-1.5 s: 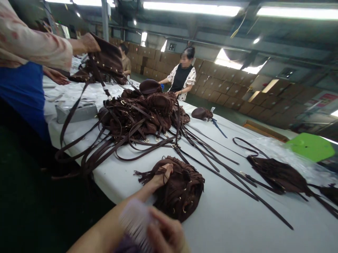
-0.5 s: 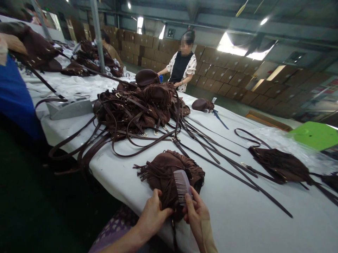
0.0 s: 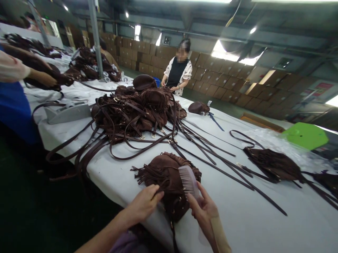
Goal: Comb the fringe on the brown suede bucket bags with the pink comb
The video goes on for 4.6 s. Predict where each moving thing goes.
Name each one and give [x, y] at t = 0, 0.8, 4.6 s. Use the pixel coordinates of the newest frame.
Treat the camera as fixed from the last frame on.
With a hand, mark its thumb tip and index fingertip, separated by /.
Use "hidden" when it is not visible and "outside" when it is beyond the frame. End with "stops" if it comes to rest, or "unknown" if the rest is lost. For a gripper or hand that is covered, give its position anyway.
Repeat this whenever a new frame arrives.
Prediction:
pink comb: [189, 184] [165, 189] [189, 193]
brown suede fringed bucket bag: [169, 184] [153, 194] [164, 178]
left hand: [162, 190]/[161, 196] [175, 160]/[173, 159] [163, 181]/[159, 186]
right hand: [189, 191]/[194, 179] [166, 184]/[164, 190] [191, 197]/[187, 193]

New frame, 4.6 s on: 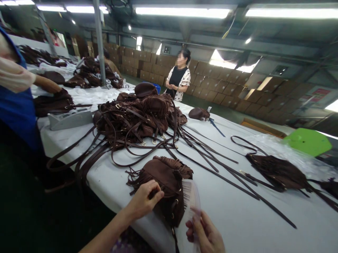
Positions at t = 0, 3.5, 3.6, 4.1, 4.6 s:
pink comb: [191, 204] outside outside [220, 241] outside
brown suede fringed bucket bag: [165, 187] [186, 208] [186, 209] [185, 214] outside
left hand: [164, 191]/[160, 196] [188, 191]/[183, 204] [188, 190]/[183, 203] [172, 185]/[169, 193] unknown
right hand: [193, 208]/[189, 203] outside outside outside outside

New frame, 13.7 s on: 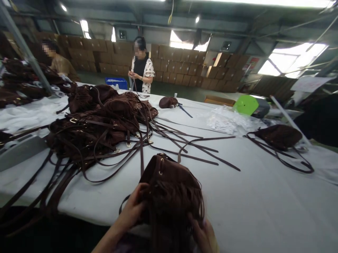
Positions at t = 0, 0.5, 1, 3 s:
pink comb: [199, 206] [187, 206] [183, 194] [157, 192]
brown suede fringed bucket bag: [170, 193] [159, 193] [156, 194] [156, 186]
left hand: [149, 205]/[152, 189] [140, 183]/[141, 174] [137, 204]/[135, 212] [140, 192]/[138, 201]
right hand: [192, 216]/[190, 219] [182, 200]/[181, 207] [183, 200]/[181, 204] [160, 191]/[161, 186]

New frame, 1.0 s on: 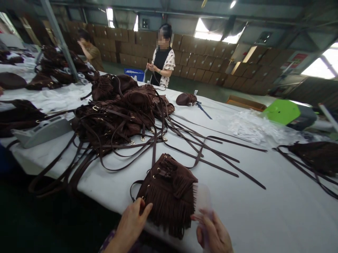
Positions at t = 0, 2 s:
pink comb: [202, 204] [171, 193]
brown suede fringed bucket bag: [169, 195] [170, 188]
left hand: [150, 202]/[146, 208] [154, 191]/[150, 198]
right hand: [203, 211]/[197, 214] [175, 194]/[174, 188]

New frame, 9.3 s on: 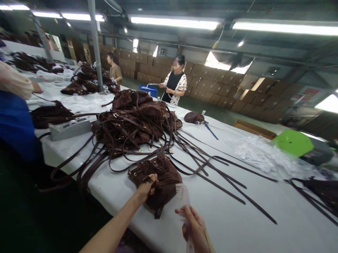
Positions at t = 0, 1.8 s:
pink comb: [183, 204] [158, 196]
left hand: [156, 173]/[155, 180] [154, 180]/[157, 175]
right hand: [183, 202]/[179, 206] [164, 192]/[156, 196]

